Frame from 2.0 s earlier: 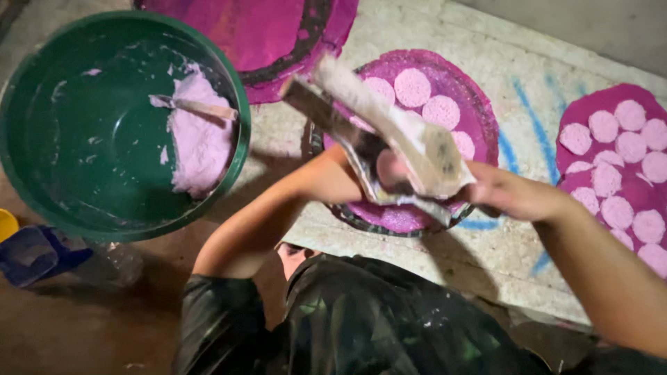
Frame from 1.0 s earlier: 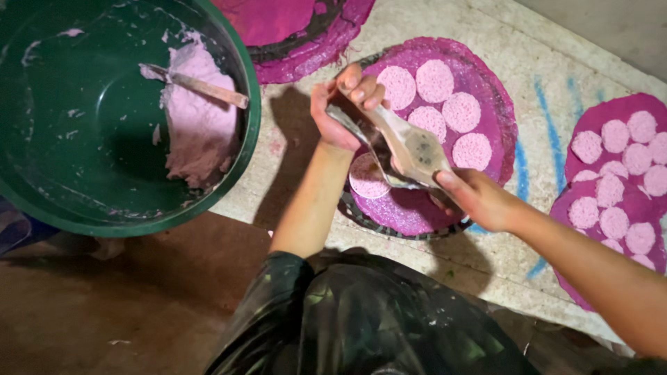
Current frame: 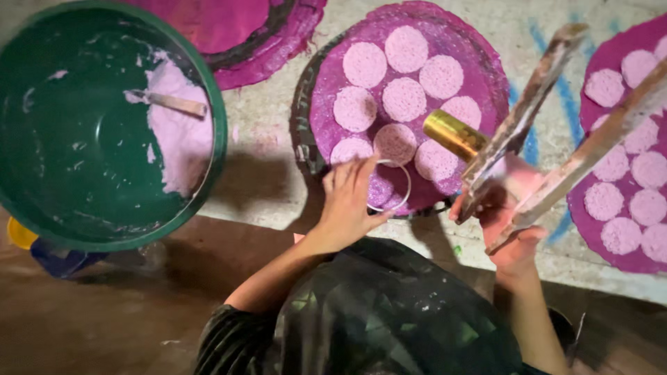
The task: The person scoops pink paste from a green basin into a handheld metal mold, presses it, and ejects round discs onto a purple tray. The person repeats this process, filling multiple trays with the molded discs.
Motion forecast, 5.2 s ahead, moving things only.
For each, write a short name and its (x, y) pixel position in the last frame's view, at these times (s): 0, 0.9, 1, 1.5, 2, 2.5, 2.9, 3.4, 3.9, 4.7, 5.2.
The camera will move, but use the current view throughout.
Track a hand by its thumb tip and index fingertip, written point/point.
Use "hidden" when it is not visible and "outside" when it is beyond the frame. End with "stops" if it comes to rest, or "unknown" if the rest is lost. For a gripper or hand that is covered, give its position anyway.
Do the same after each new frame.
metal hand press with brass cylinder: (505, 177) (503, 158) (488, 139) (378, 139) (344, 126) (344, 109) (352, 118) (347, 106) outside outside outside
small white ring mold: (386, 186) (325, 148) (325, 148) (325, 148) (325, 148) (325, 148) (325, 148) (325, 148) (325, 148) (289, 178) (297, 184)
purple mat with pink discs: (409, 106) (402, 105) (402, 101) (400, 94) (400, 94) (400, 94) (400, 94) (400, 94) (400, 94) (400, 94) (421, 106)
round black lattice tray: (388, 123) (383, 115) (389, 109) (391, 103) stops
left hand: (390, 213)/(371, 154) (307, 161)/(288, 127) (294, 133)/(282, 100) (201, 84)/(248, 61) (212, 96)/(228, 96) (216, 69)/(232, 74) (231, 82)/(246, 87) (226, 70)/(238, 77) (288, 182)/(268, 150) (304, 205)/(264, 163) (327, 140)/(319, 118)
right hand: (548, 238)/(474, 177) (537, 218)/(462, 176) (521, 198)/(459, 164) (393, 139)/(384, 178) (338, 135)/(371, 171) (337, 129)/(350, 130) (355, 129)/(378, 156) (343, 122)/(360, 127) (246, 45)/(272, 25) (527, 145)/(540, 135) (502, 125)/(521, 115)

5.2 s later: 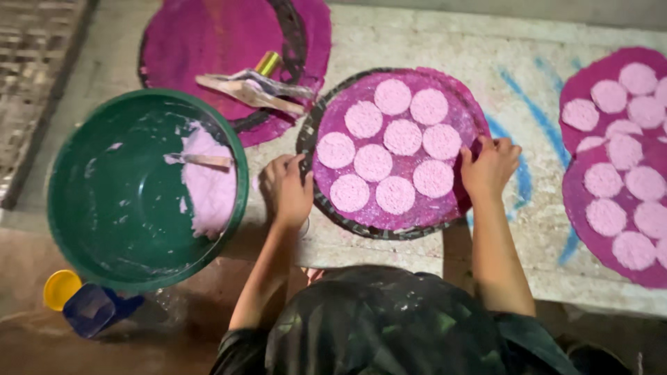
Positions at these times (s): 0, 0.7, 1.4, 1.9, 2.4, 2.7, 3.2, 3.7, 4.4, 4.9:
metal hand press with brass cylinder: (253, 87) (253, 87) (253, 87) (253, 87) (253, 87) (253, 87) (253, 87) (253, 87) (286, 81) (389, 60)
small white ring mold: (299, 224) (299, 224) (299, 224) (299, 224) (299, 224) (299, 224) (299, 224) (299, 224) (302, 227) (339, 180)
purple mat with pink discs: (399, 148) (395, 147) (380, 141) (381, 138) (556, 92) (587, 88) (532, 88) stops
round black lattice tray: (386, 153) (386, 153) (386, 153) (386, 153) (386, 153) (386, 153) (386, 153) (376, 156) (364, 164) (364, 164)
dark purple wet mat: hidden hidden hidden hidden (413, 148) (413, 148) (413, 148) (392, 151) (367, 160) (367, 160)
left hand: (310, 176)/(302, 159) (324, 127)/(319, 125) (317, 123)/(318, 114) (322, 109)/(324, 96) (508, 45)/(516, 35) (541, 36)/(546, 29) (384, 122)/(380, 108) (306, 193)/(292, 175) (289, 218)/(282, 213) (329, 175)/(321, 173)
right hand: (464, 152)/(478, 142) (478, 137)/(478, 138) (482, 121)/(482, 122) (485, 106)/(485, 104) outside outside (585, 139)/(587, 131) (392, 189)/(385, 161) (290, 110)/(292, 82) (383, 109)/(374, 125)

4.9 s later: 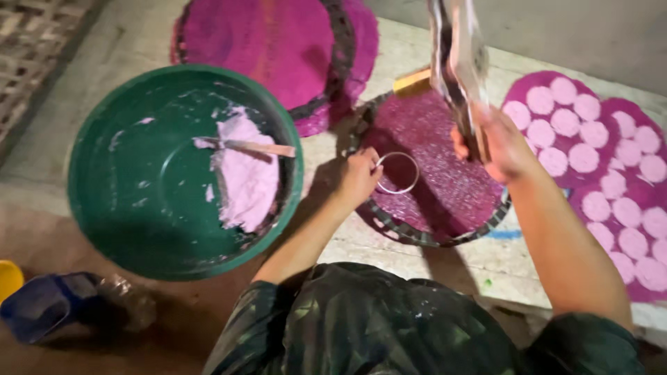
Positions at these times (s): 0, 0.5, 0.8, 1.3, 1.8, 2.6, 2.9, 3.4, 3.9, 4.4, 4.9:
metal hand press with brass cylinder: (459, 65) (420, 145) (404, 145) (428, 128) (368, 270) (238, 229) (189, 209) (195, 216) (202, 215) (205, 211) (202, 208)
small white ring mold: (396, 173) (416, 162) stops
wooden-handled knife: (247, 147) (247, 147) (247, 147) (247, 147) (247, 147) (262, 139) (268, 136) (289, 106) (304, 100) (301, 91) (274, 108)
left hand: (381, 167)/(375, 164) (368, 83)/(380, 97) (358, 89)/(365, 103) (393, 75)/(400, 84) (356, 277)/(383, 236) (202, 284)/(230, 250) (192, 230)/(160, 215) (181, 225)/(142, 215) (185, 223)/(142, 214) (188, 224)/(148, 215) (187, 223)/(148, 213)
right hand: (482, 105)/(461, 120) (461, 137)/(459, 173) (439, 138)/(456, 169) (464, 127)/(468, 145) (410, 255)/(396, 180) (271, 147)/(244, 147) (288, 151)/(271, 135) (305, 105)/(307, 104) (321, 108)/(311, 100) (321, 93)/(300, 96) (288, 109)/(269, 112)

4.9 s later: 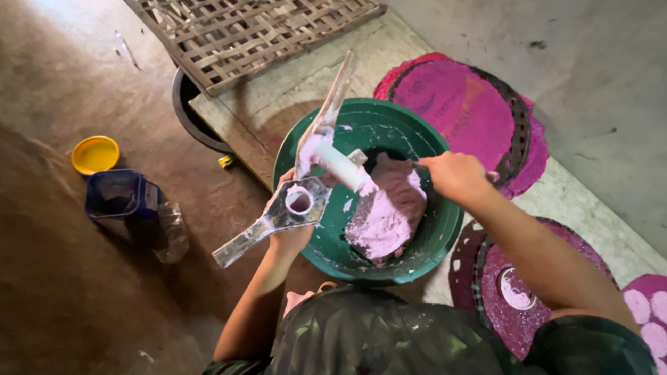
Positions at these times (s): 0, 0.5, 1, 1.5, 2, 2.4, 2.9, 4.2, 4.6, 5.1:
metal hand press with brass cylinder: (302, 194) (304, 193) (299, 192) (293, 191) (289, 192) (290, 184) (334, 179) (319, 157) (331, 159) (350, 169)
wooden-handled knife: (429, 164) (430, 168) (406, 207) (456, 214) (426, 199) (438, 229) (503, 188) (389, 180) (387, 178) (430, 181)
left hand: (328, 198)/(310, 172) (328, 197)/(314, 177) (326, 197)/(308, 174) (318, 190)/(300, 169) (318, 193)/(295, 167) (316, 187)/(291, 162) (357, 174)/(342, 155) (342, 171)/(329, 145) (338, 161)/(338, 134) (349, 167)/(331, 126)
right hand: (439, 171)/(419, 164) (436, 183)/(428, 176) (400, 221)/(392, 207) (466, 224)/(427, 210) (425, 220)/(386, 208) (447, 250)/(405, 235) (523, 201)/(490, 185) (412, 206)/(398, 172) (402, 201)/(392, 174) (418, 188)/(404, 179)

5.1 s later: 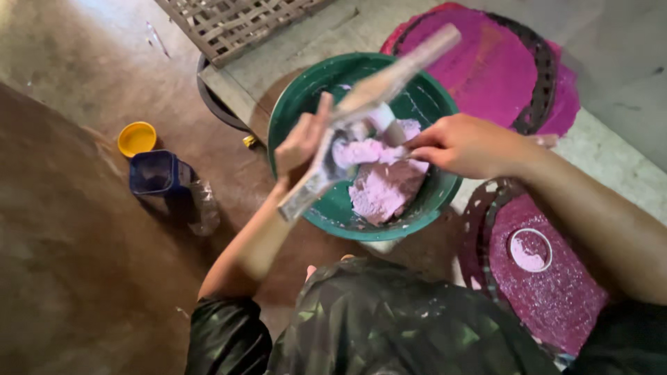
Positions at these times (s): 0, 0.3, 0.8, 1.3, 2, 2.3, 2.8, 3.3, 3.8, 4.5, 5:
metal hand press with brass cylinder: (346, 146) (345, 191) (342, 174) (323, 137) (299, 95) (470, 207) (569, 330) (615, 319) (617, 313) (581, 275) (565, 276)
wooden-handled knife: (427, 152) (429, 191) (425, 178) (360, 161) (407, 190) (404, 194) (399, 201) stops
left hand: (345, 144)/(324, 103) (362, 197)/(361, 168) (342, 169)/(356, 145) (335, 139)/(318, 107) (321, 114)/(301, 81) (434, 241)/(453, 227) (539, 341)/(553, 327) (597, 329)/(607, 313) (590, 212)/(623, 216) (551, 174)/(575, 188) (537, 181)/(555, 190)
right hand: (411, 158)/(398, 150) (382, 208)/(379, 197) (372, 200)/(369, 185) (378, 186)/(360, 148) (414, 211)/(399, 180) (613, 225)/(591, 146) outside outside/(630, 324) (649, 367)/(586, 366) (605, 324)/(570, 344) (590, 315)/(554, 331)

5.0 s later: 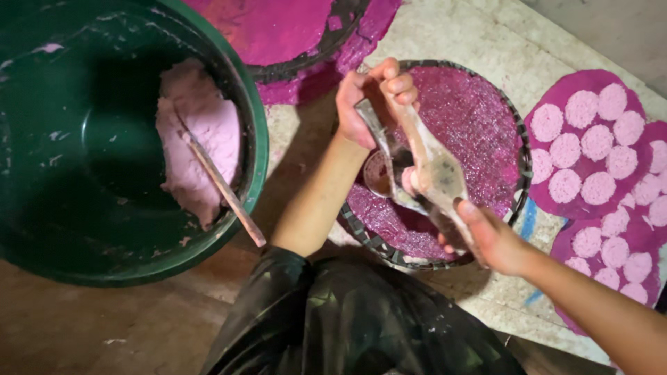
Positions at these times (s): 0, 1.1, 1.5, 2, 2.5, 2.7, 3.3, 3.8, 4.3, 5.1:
metal hand press with brass cylinder: (427, 177) (447, 137) (508, 184) (565, 235) (568, 250) (576, 249) (597, 266) (610, 292) (608, 284) (460, 182)
small white ring mold: (382, 174) (382, 174) (380, 169) (373, 163) (371, 155) (371, 155) (371, 155) (432, 213) (431, 179) (410, 184)
round black lattice tray: (432, 165) (432, 165) (432, 165) (432, 165) (430, 163) (420, 157) (442, 173) (447, 178) stops
dark purple wet mat: (435, 162) (435, 162) (435, 162) (435, 162) (433, 161) (423, 153) (445, 171) (449, 176) stops
left hand: (363, 73)/(385, 78) (355, 143)/(363, 129) (398, 172)/(385, 147) (379, 151)/(384, 151) (346, 139)/(330, 114) (328, 141)/(319, 116) (364, 200)/(359, 171) (424, 244)/(436, 183) (426, 205)/(425, 148) (392, 99)/(410, 104)
right hand: (463, 202)/(439, 222) (474, 176)/(445, 179) (521, 245)/(477, 196) (560, 301)/(516, 234) (562, 313)/(517, 246) (560, 301)/(537, 246) (573, 302)/(554, 259) (582, 325)/(562, 278) (582, 323)/(561, 273) (496, 194)/(474, 228)

